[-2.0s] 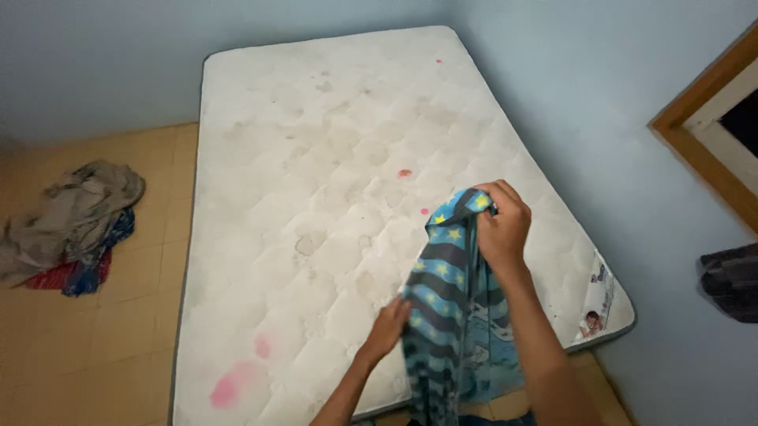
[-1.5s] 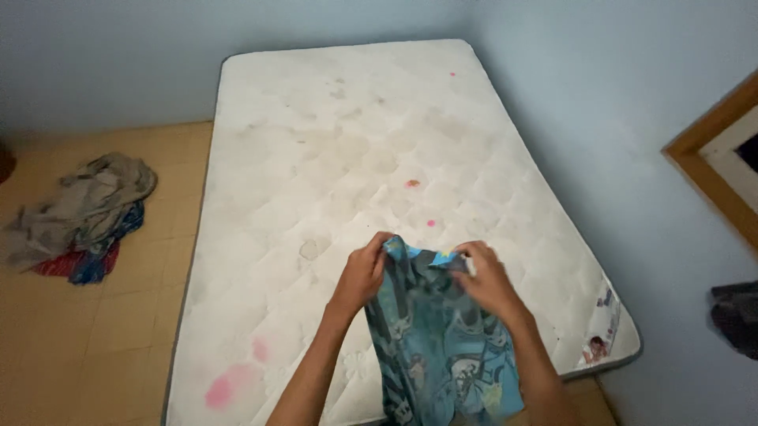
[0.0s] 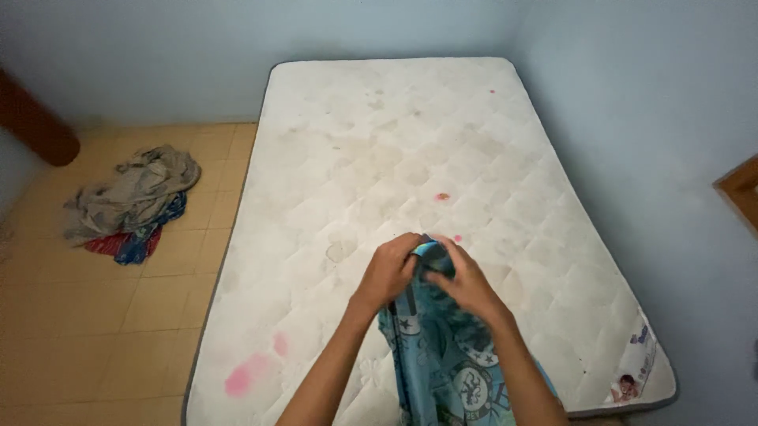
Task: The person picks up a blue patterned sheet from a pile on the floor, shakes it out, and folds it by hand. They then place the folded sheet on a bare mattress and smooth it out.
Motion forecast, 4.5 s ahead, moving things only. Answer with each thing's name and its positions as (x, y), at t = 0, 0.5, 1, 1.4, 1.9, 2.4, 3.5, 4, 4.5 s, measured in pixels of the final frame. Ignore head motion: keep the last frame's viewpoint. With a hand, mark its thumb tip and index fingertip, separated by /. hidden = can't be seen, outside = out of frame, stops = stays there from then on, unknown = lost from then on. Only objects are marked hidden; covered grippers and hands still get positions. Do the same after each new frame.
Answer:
blue patterned sheet: (444, 349) (461, 335) (424, 327) (428, 340) (430, 332) (431, 342) (442, 341) (459, 341) (451, 343)
left hand: (414, 259)/(427, 245) (393, 312)/(403, 294) (369, 237)/(380, 218) (395, 263)/(406, 244) (383, 272)/(380, 256) (407, 281)/(395, 248) (391, 307)/(386, 319) (393, 305)/(382, 319) (375, 285)/(366, 296)
right hand: (423, 277)/(432, 234) (528, 243)/(517, 214) (446, 291)/(446, 241) (417, 259)/(415, 253) (445, 243)/(440, 242) (413, 268)/(412, 267) (417, 264)/(419, 239) (394, 336)/(397, 341) (386, 330)/(400, 340)

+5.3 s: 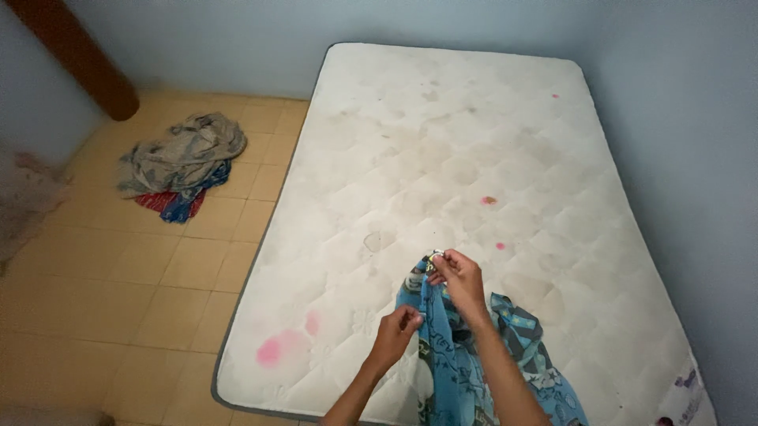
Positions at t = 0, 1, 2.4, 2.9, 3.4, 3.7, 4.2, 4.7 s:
blue patterned sheet: (459, 355) (483, 358) (483, 358) (483, 361) (459, 356) (459, 361) (478, 365) (461, 372)
left hand: (421, 316)/(418, 322) (395, 258)/(394, 260) (404, 261)/(396, 273) (399, 266)/(397, 261) (417, 299)/(415, 295) (408, 285)/(405, 286) (396, 259)/(395, 263) (405, 288)/(405, 284)
right hand: (435, 257)/(438, 271) (411, 313)/(414, 318) (407, 307)/(409, 303) (415, 288)/(418, 293) (425, 249)/(428, 254) (424, 266)/(421, 267) (404, 320)/(404, 320) (417, 277)/(416, 279)

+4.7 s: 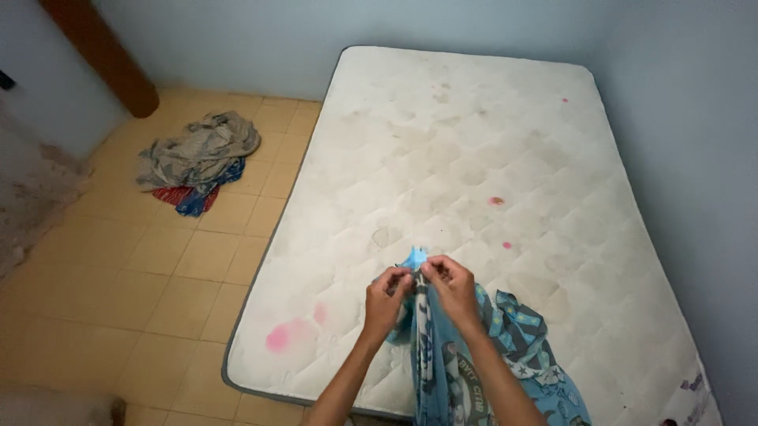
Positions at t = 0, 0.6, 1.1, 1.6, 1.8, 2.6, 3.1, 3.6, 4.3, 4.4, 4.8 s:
blue patterned sheet: (464, 357) (465, 356) (483, 352) (466, 349) (463, 341) (483, 339) (476, 335) (455, 333) (457, 356) (477, 346) (454, 349)
left hand: (413, 277)/(413, 273) (420, 286)/(413, 285) (425, 251)/(419, 256) (425, 271)/(425, 267) (431, 291)/(423, 284) (419, 248)/(407, 258) (409, 225)/(401, 236) (426, 299)/(421, 297) (409, 258)/(398, 272) (409, 250)/(401, 263) (392, 246)/(397, 239)
right hand: (425, 265)/(424, 267) (433, 265)/(429, 266) (424, 308)/(429, 319) (438, 261)/(441, 267) (442, 242)/(443, 251) (426, 293)/(443, 272) (424, 282)/(431, 290) (441, 236)/(443, 237) (421, 294)/(422, 284) (409, 310)/(414, 302) (436, 281)/(430, 286)

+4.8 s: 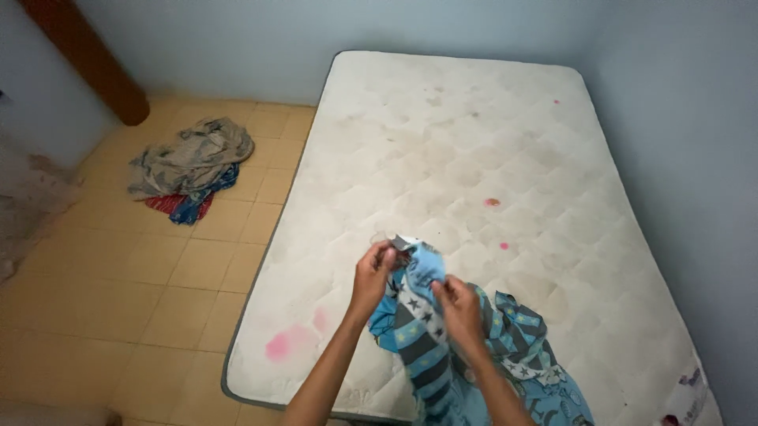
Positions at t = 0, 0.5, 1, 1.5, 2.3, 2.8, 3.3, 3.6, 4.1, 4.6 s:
blue patterned sheet: (456, 353) (460, 341) (462, 351) (480, 350) (463, 349) (461, 355) (458, 355) (462, 347) (456, 351) (460, 354)
left hand: (392, 251)/(395, 244) (430, 310)/(415, 321) (413, 277)/(420, 272) (403, 280)/(400, 274) (392, 286)/(373, 259) (424, 290)/(415, 251) (382, 238)/(391, 234) (352, 232)/(358, 229) (422, 285)/(423, 261) (427, 271)/(424, 274)
right hand: (436, 285)/(430, 290) (458, 244)/(453, 251) (441, 267)/(448, 260) (411, 320)/(429, 300) (460, 273)/(455, 273) (431, 269)/(426, 272) (414, 311)/(432, 315) (426, 329)/(425, 335) (441, 279)/(439, 280) (428, 294)/(435, 281)

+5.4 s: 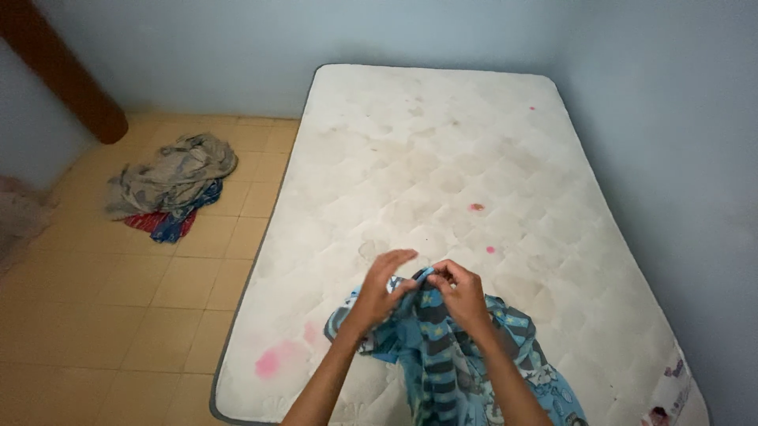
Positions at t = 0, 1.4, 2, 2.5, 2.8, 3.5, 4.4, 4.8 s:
left hand: (418, 283)/(415, 255) (424, 284)/(422, 253) (406, 265)/(415, 257) (395, 262)/(393, 247) (448, 293)/(444, 265) (386, 253)/(395, 249) (416, 258)/(420, 254) (383, 235)/(384, 236)
right hand: (430, 278)/(430, 275) (448, 267)/(449, 280) (414, 313)/(427, 300) (452, 302)/(468, 317) (451, 274)/(446, 262) (435, 314)/(434, 319) (447, 299)/(449, 291) (471, 322)/(471, 327)

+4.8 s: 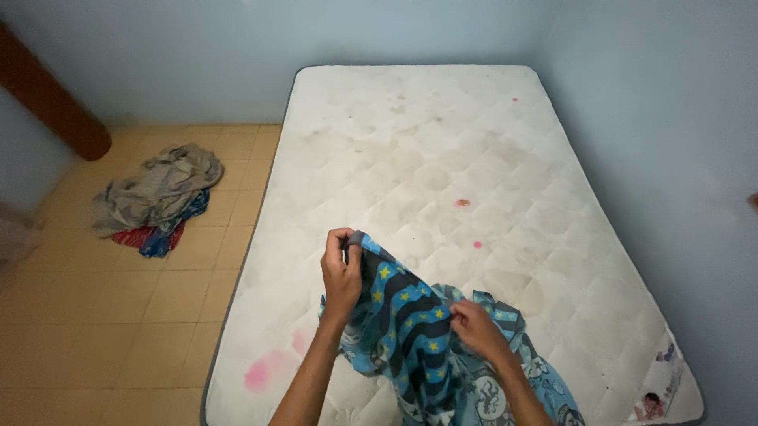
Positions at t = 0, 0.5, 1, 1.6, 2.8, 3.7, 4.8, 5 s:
blue patterned sheet: (432, 346) (444, 351) (450, 346) (450, 334) (418, 388) outside (381, 293) (395, 219)
left hand: (355, 239)/(356, 240) (438, 290)/(414, 243) (428, 255)/(427, 257) (393, 248)/(392, 247) (380, 331)/(378, 319) (300, 361)/(299, 352) (379, 204)/(377, 199) (395, 152)/(395, 152)
right hand: (455, 320)/(455, 325) (459, 270)/(450, 263) (441, 297)/(443, 282) (468, 288)/(462, 285) (409, 322)/(412, 307) (345, 357)/(341, 347) (409, 210)/(407, 205) (421, 153)/(424, 158)

